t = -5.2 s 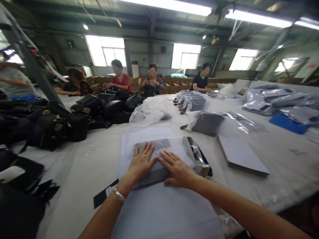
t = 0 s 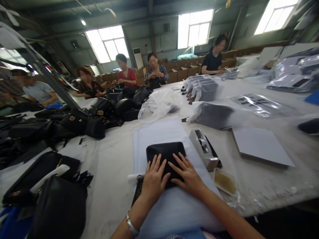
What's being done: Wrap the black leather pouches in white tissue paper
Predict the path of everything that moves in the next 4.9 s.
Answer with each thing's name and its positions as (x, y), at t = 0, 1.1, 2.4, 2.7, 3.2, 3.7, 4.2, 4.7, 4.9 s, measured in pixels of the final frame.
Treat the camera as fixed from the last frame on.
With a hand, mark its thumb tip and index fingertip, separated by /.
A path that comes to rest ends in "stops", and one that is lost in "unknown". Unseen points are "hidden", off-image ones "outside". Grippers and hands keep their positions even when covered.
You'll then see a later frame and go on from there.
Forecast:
black leather pouch with hang tag: (166, 163) (168, 162) (170, 185) (167, 172) (171, 176) stops
white tissue paper sheet: (167, 176) (168, 171) (170, 179) (170, 179) (170, 179) (170, 179) (165, 154) (164, 149) (164, 147)
black leather pouch: hidden (139, 138) (139, 138) (139, 138) (134, 134) (115, 134) (102, 147) stops
left hand: (168, 172)/(166, 158) (163, 217)/(163, 199) (170, 204)/(168, 184) (170, 186)/(167, 168) (152, 141)/(153, 133) (115, 140)/(119, 139) (129, 136)/(129, 136) (152, 133)/(152, 124) (155, 133)/(156, 123)
right hand: (173, 178)/(169, 163) (199, 206)/(193, 195) (226, 184)/(220, 176) (222, 190)/(222, 180) (218, 179)/(213, 168) (184, 141)/(179, 137) (167, 133)/(169, 129) (168, 130)/(167, 131) (169, 133)/(166, 130)

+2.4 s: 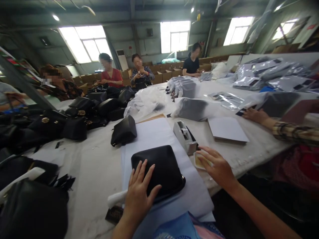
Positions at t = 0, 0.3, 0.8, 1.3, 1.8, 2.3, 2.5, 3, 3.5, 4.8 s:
black leather pouch with hang tag: (158, 173) (154, 163) (158, 166) (158, 166) (158, 166) (158, 166) (158, 166) (158, 166) (158, 166) (157, 163)
white tissue paper sheet: (159, 173) (159, 173) (159, 173) (159, 173) (152, 147) (150, 142) (150, 138) (154, 148) (154, 154) (157, 146)
black leather pouch: (124, 131) (124, 131) (120, 129) (99, 132) (85, 147) stops
left hand: (155, 184)/(153, 166) (156, 171)/(153, 155) (138, 134)/(138, 127) (100, 137)/(104, 136) (114, 131)/(115, 132) (138, 128)/(138, 119) (141, 127)/(142, 117) (141, 155)/(146, 153) (122, 166)/(131, 157) (144, 151)/(146, 145)
right hand: (200, 159)/(196, 154) (200, 167)/(200, 160) (195, 156)/(191, 148) (167, 130)/(163, 128) (153, 127)/(155, 124) (153, 123)/(153, 125) (153, 125)/(151, 122) (163, 146)/(155, 145) (171, 159)/(162, 160) (178, 165)/(179, 157)

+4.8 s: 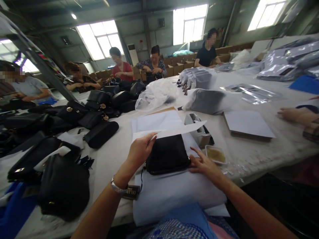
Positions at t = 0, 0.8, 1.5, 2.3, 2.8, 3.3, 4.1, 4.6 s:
black leather pouch with hang tag: (167, 154) (175, 153) (167, 149) stops
white tissue paper sheet: (168, 134) (174, 139) (167, 146) (169, 151) (169, 152) (169, 152) stops
left hand: (156, 138)/(158, 133) (159, 155)/(164, 146) (172, 169)/(173, 157) (172, 169)/(173, 158) (171, 169)/(172, 159) (172, 169)/(173, 159) (179, 173)/(173, 160) (168, 168)/(169, 167)
right hand: (190, 154)/(191, 148) (186, 150)/(185, 141) (183, 162)/(177, 149) (197, 189)/(196, 188) (199, 201)/(194, 191) (198, 194)/(197, 195) (195, 175)/(193, 179) (185, 167)/(180, 155)

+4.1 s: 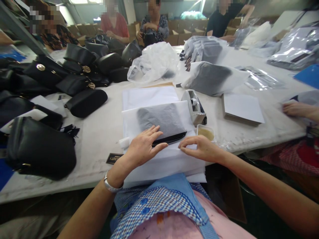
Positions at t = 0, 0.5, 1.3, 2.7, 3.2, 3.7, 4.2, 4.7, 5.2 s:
white tissue paper sheet: (159, 127) (158, 127) (158, 125) stops
left hand: (168, 145)/(164, 134) (158, 141)/(158, 141) (154, 129)/(154, 124) (160, 138)/(165, 128) stops
right hand: (183, 149)/(180, 152) (175, 141)/(172, 130) (174, 122)/(176, 123) (199, 105)/(197, 109) (208, 121)/(205, 122) (209, 119)/(208, 121) (210, 118)/(209, 120) (224, 123)/(216, 121) (180, 120)/(179, 121)

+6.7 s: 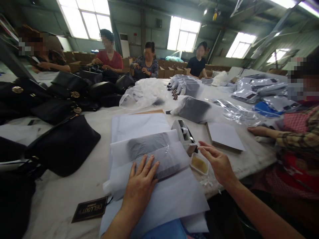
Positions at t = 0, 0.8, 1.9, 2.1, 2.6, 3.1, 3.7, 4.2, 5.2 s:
black leather pouch with hang tag: hidden (151, 159) (129, 168) (130, 166) (138, 168) (154, 154) (154, 120) (193, 92) (196, 103)
white tissue paper sheet: hidden (147, 162) (128, 168) (128, 167) (136, 168) (151, 155) (150, 121) (189, 92) (193, 102)
right hand: (200, 149)/(198, 147) (206, 152)/(203, 153) (140, 162)/(143, 156) (140, 162)/(139, 152) (149, 139)/(152, 135) (164, 176)/(155, 158) (158, 130)/(154, 114) (192, 100)/(192, 93) (188, 110)/(189, 117)

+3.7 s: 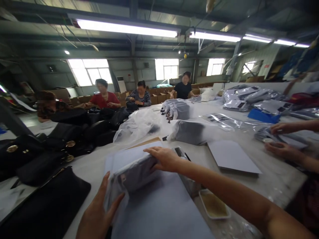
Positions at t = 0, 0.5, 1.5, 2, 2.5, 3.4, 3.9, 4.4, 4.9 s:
black leather pouch with hang tag: (136, 173) (175, 128) (186, 129) stops
white tissue paper sheet: (133, 174) (171, 129) (183, 129) stops
black leather pouch with gold zipper: (47, 206) (47, 206) (47, 206) (61, 206) (62, 205) outside outside outside outside
left hand: (119, 190)/(108, 173) (136, 166)/(125, 150) unknown
right hand: (151, 170)/(144, 152) (181, 128)/(180, 120) (182, 134)/(186, 141) unknown

